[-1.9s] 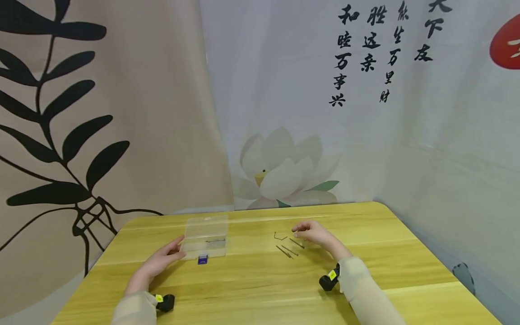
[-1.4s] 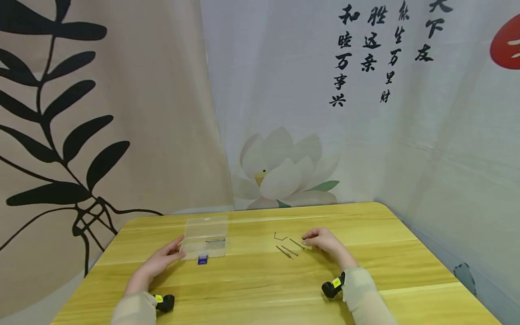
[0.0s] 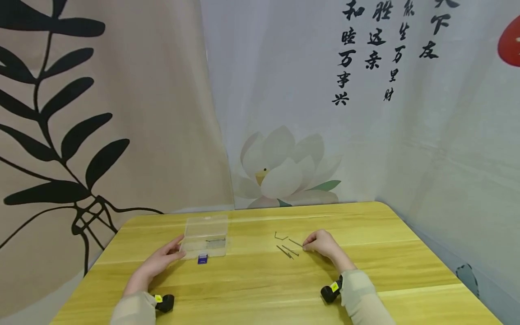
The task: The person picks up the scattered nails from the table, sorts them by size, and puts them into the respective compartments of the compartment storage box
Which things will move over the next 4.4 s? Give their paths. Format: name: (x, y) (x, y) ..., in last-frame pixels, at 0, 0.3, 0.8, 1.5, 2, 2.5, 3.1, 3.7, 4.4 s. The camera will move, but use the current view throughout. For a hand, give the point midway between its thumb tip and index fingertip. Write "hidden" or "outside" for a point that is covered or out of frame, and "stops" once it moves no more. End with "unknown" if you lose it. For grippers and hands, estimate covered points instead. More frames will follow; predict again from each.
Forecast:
long dark nail: (296, 242) (296, 243) (298, 238) (296, 238) (293, 233) (285, 230) (269, 218) (246, 215) (220, 220)
right hand: (299, 247) (299, 246) (301, 241) (300, 239) (297, 235) (289, 230) (273, 218) (249, 214) (224, 219)

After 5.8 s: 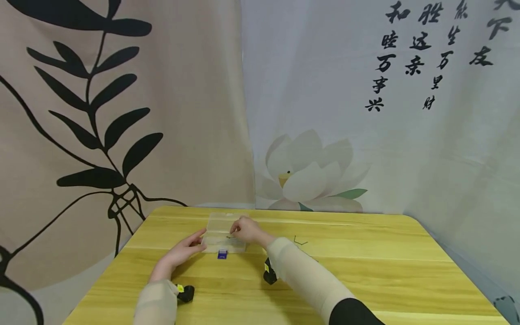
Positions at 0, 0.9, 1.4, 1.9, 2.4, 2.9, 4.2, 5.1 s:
right hand: (228, 234) (288, 239) (308, 253) (311, 264) (311, 264) (309, 261) stops

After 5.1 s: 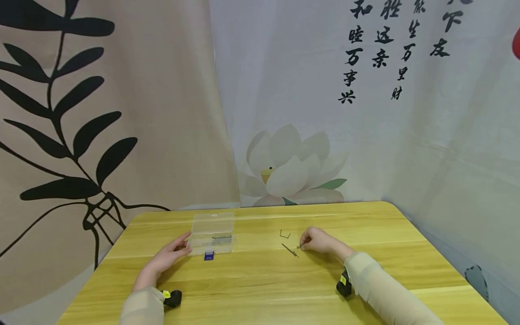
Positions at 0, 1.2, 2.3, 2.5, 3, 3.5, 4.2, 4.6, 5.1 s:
long dark nail: (301, 246) (283, 213) (240, 222) (232, 224) (218, 228) (213, 231) (213, 239) hidden hidden
left hand: (186, 240) (187, 241) (185, 247) (184, 247) (184, 246) (184, 246) (184, 245) (184, 245) (185, 251)
right hand: (295, 247) (278, 214) (235, 224) (227, 226) (215, 230) (209, 233) (206, 238) (213, 232) (252, 230)

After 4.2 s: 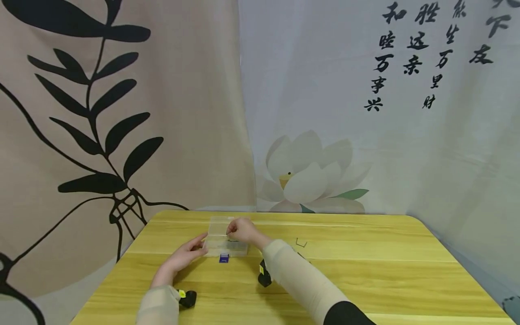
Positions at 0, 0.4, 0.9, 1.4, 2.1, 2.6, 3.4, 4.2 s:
right hand: (223, 235) (230, 231) (268, 232) (295, 242) (308, 258) (309, 263) (310, 268) (310, 268)

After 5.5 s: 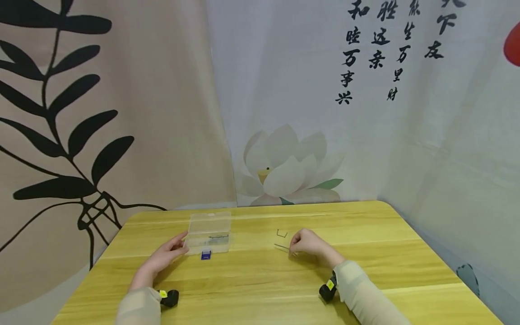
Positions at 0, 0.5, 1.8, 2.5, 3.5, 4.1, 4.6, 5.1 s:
long dark nail: (282, 246) (280, 232) (274, 212) (248, 214) (218, 227) (216, 235) stops
right hand: (288, 252) (282, 236) (276, 216) (250, 218) (221, 228) (216, 233) (228, 225) (262, 216)

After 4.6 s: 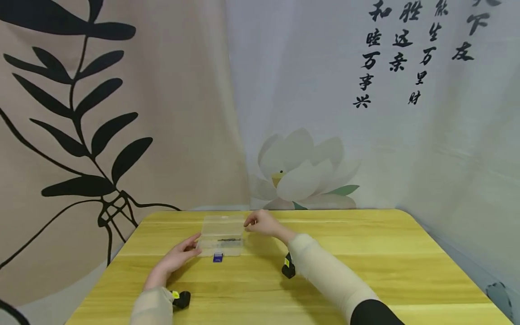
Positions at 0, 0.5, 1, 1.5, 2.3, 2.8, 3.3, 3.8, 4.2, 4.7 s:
small thin nail: (306, 260) (306, 260) (306, 260) (306, 260) (306, 260) (306, 259) (306, 261) (307, 262) (308, 262) (306, 243)
right hand: (240, 227) (274, 221) (296, 230) (303, 241) (300, 255) (299, 257) (301, 258) (302, 258) (303, 258) (302, 239)

